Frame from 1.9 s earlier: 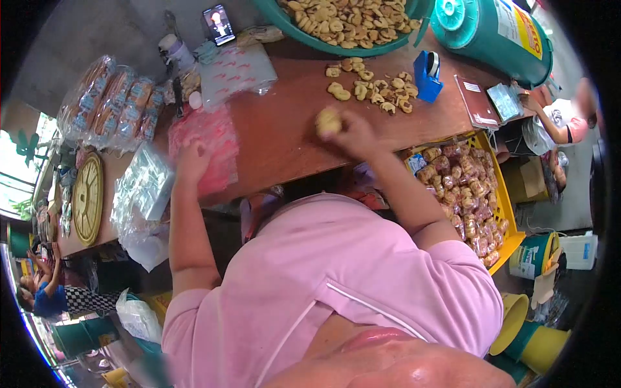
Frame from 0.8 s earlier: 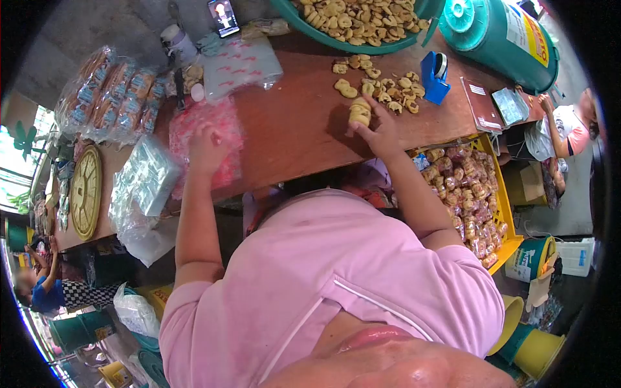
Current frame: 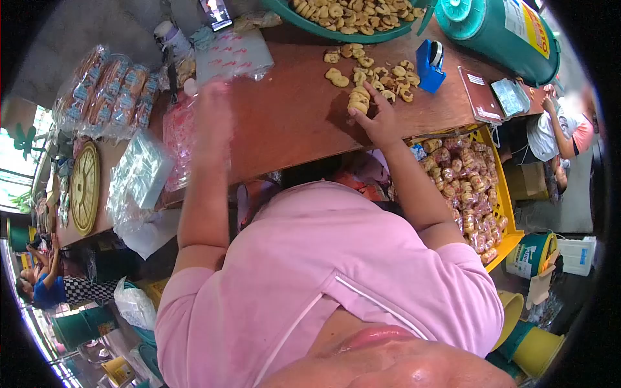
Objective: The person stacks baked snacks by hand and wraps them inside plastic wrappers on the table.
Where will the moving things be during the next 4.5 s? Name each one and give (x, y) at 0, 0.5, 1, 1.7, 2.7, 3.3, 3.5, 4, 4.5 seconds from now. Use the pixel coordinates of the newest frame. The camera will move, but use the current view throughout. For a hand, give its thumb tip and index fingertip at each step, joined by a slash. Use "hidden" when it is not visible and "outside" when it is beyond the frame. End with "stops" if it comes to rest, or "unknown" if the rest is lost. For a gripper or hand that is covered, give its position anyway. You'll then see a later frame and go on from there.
stack of golden biscuits: (359, 101) (355, 103) (327, 126) (326, 123) (314, 125) (312, 127) (314, 124) (307, 123) (310, 132)
clear red-printed plastic wrapper: (209, 112) (304, 117) (316, 119) (330, 119) (314, 127) (300, 123) (302, 115) (307, 116) (308, 125)
left hand: (225, 93)/(226, 91) (308, 143)/(293, 112) (324, 143)/(323, 99) (319, 142)/(329, 105) (314, 140)/(324, 95) (283, 143)/(280, 141) (284, 114)/(284, 112) (299, 111)/(299, 105) (299, 111)/(297, 108)
right hand: (350, 112)/(362, 84) (347, 115)/(362, 83) (325, 141)/(329, 101) (358, 136)/(359, 150) (314, 138)/(311, 120) (307, 127)/(308, 119) (310, 127)/(310, 119) (306, 130)/(305, 111) (311, 137)/(308, 123)

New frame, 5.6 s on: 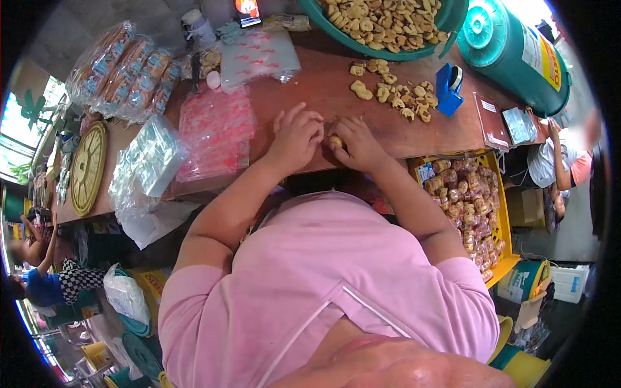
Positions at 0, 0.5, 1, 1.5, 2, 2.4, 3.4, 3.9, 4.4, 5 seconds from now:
clear red-printed plastic wrapper: (330, 139) (331, 138) (332, 139) (330, 137) (330, 137) (331, 137) (331, 134) (325, 124) (334, 133) (341, 143)
left hand: (317, 140)/(318, 132) (322, 132)/(324, 124) (221, 387)/outside (233, 379)/(267, 335) (433, 212)/(434, 205) (313, 140)/(317, 129) (324, 130)/(326, 125) (318, 104)/(308, 99) (333, 141)/(326, 129) (341, 149)/(338, 137)
right hand: (334, 146)/(333, 134) (331, 147)/(331, 135) (331, 147)/(331, 138) (332, 147)/(332, 138) (333, 149)/(332, 137) (334, 145)/(334, 135) (334, 144)/(332, 135) (327, 143)/(327, 128) (342, 154)/(328, 135) (343, 153)/(344, 129)

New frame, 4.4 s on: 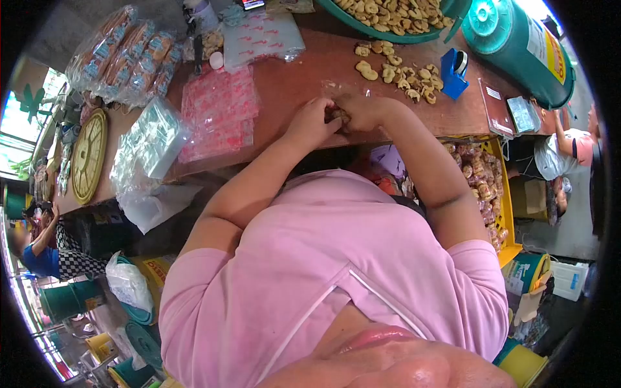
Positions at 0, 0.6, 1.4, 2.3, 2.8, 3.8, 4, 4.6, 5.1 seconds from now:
stack of golden biscuits: (341, 116) (344, 123) (343, 125) (343, 124) (345, 126) (345, 126) (343, 127) (344, 128) (349, 127)
clear red-printed plastic wrapper: (340, 112) (347, 121) (347, 124) (347, 122) (351, 122) stops
left hand: (338, 119)/(331, 107) (347, 127)/(343, 115) (352, 132)/(347, 118) (349, 129)/(347, 119) (350, 131)/(349, 123) stops
right hand: (347, 132)/(333, 114) (349, 131)/(350, 107) (361, 132)/(357, 126) (356, 118)/(355, 117) (356, 112)/(348, 103) (363, 118)/(356, 110) (374, 128)/(366, 114) (364, 121)/(360, 117) (366, 116)/(358, 107)

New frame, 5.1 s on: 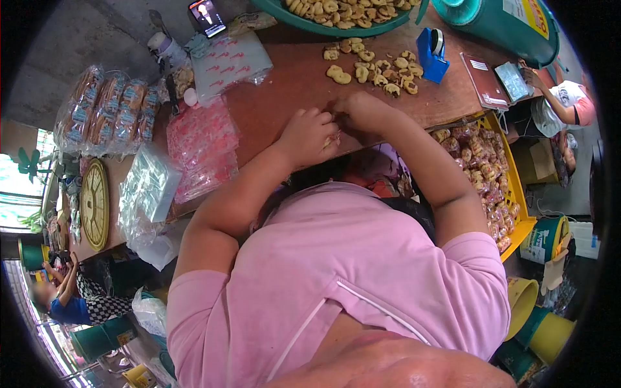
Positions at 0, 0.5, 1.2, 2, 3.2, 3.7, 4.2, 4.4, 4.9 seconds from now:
stack of golden biscuits: (328, 141) (334, 132) (332, 131) (368, 113) (338, 119) (367, 121) hidden hidden hidden
clear red-printed plastic wrapper: (332, 138) (339, 131) (332, 130) (369, 114) (338, 119) (367, 121) hidden hidden hidden
left hand: (334, 143)/(332, 134) (346, 138)/(335, 129) (331, 148)/(330, 138) (375, 129)/(364, 110) (308, 84)/(346, 109) (343, 95)/(377, 109) (242, 81)/(244, 80) (305, 79)/(305, 77) (313, 83)/(314, 85)
right hand: (346, 123)/(336, 115) (349, 122)/(344, 117) (342, 125)/(341, 120) (436, 47)/(435, 53) (346, 117)/(356, 120) (360, 143)/(383, 130) (454, 105)/(458, 93) (423, 77)/(420, 69) (379, 85)/(380, 76)

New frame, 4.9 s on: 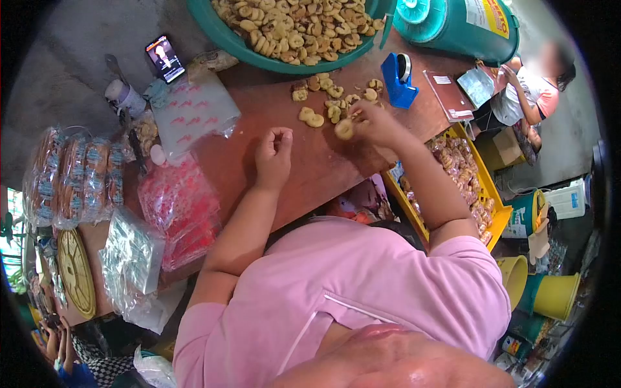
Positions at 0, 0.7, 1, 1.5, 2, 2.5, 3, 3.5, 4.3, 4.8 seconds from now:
stack of golden biscuits: (344, 129) (332, 146) (332, 146) (332, 146) (339, 156) (308, 147) (309, 155) (294, 156) (296, 158) (289, 154)
left hand: (289, 134)/(289, 135) (284, 132)/(286, 131) (284, 132)/(286, 131) (284, 131)/(286, 132) (284, 132)/(287, 131) (300, 138)/(312, 134) (300, 139)/(314, 138) (286, 132)/(300, 145) (288, 131)/(306, 144) (285, 128)/(303, 137)
right hand: (354, 124)/(353, 114) (365, 132)/(365, 123) (356, 143)/(356, 135) (330, 126)/(337, 120) (342, 159)/(345, 147) (318, 156)/(318, 136) (319, 159)/(313, 141) (355, 100)/(349, 91) (319, 114)/(321, 111) (313, 120)/(317, 110)

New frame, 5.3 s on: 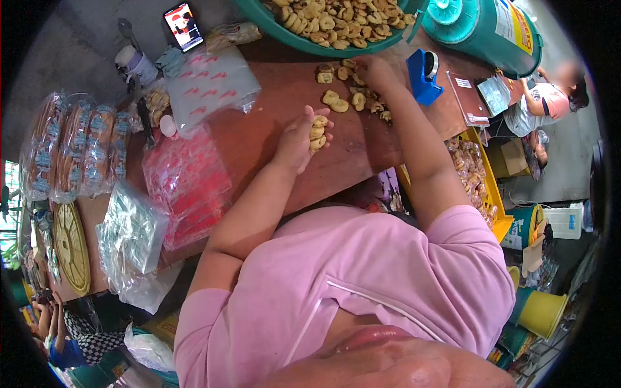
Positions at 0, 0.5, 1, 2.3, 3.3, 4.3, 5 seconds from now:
stack of golden biscuits: (317, 133) (319, 134) (324, 141) (352, 129) (359, 129) (330, 149) (329, 159)
clear red-printed plastic wrapper: hidden (188, 184) (188, 184) (194, 176) (251, 151) (305, 164) (306, 155)
left hand: (304, 106)/(327, 115) (304, 107)/(326, 114) (307, 109)/(331, 117) (211, 171)/(200, 169) (272, 134)/(264, 127) (306, 186)/(289, 149) (304, 192)/(281, 162)
right hand: (356, 68)/(356, 60) (352, 72)/(357, 62) (326, 161)/(327, 114) (350, 132)/(353, 107) (359, 131)/(356, 111) (326, 164)/(327, 122) (322, 177)/(330, 131)

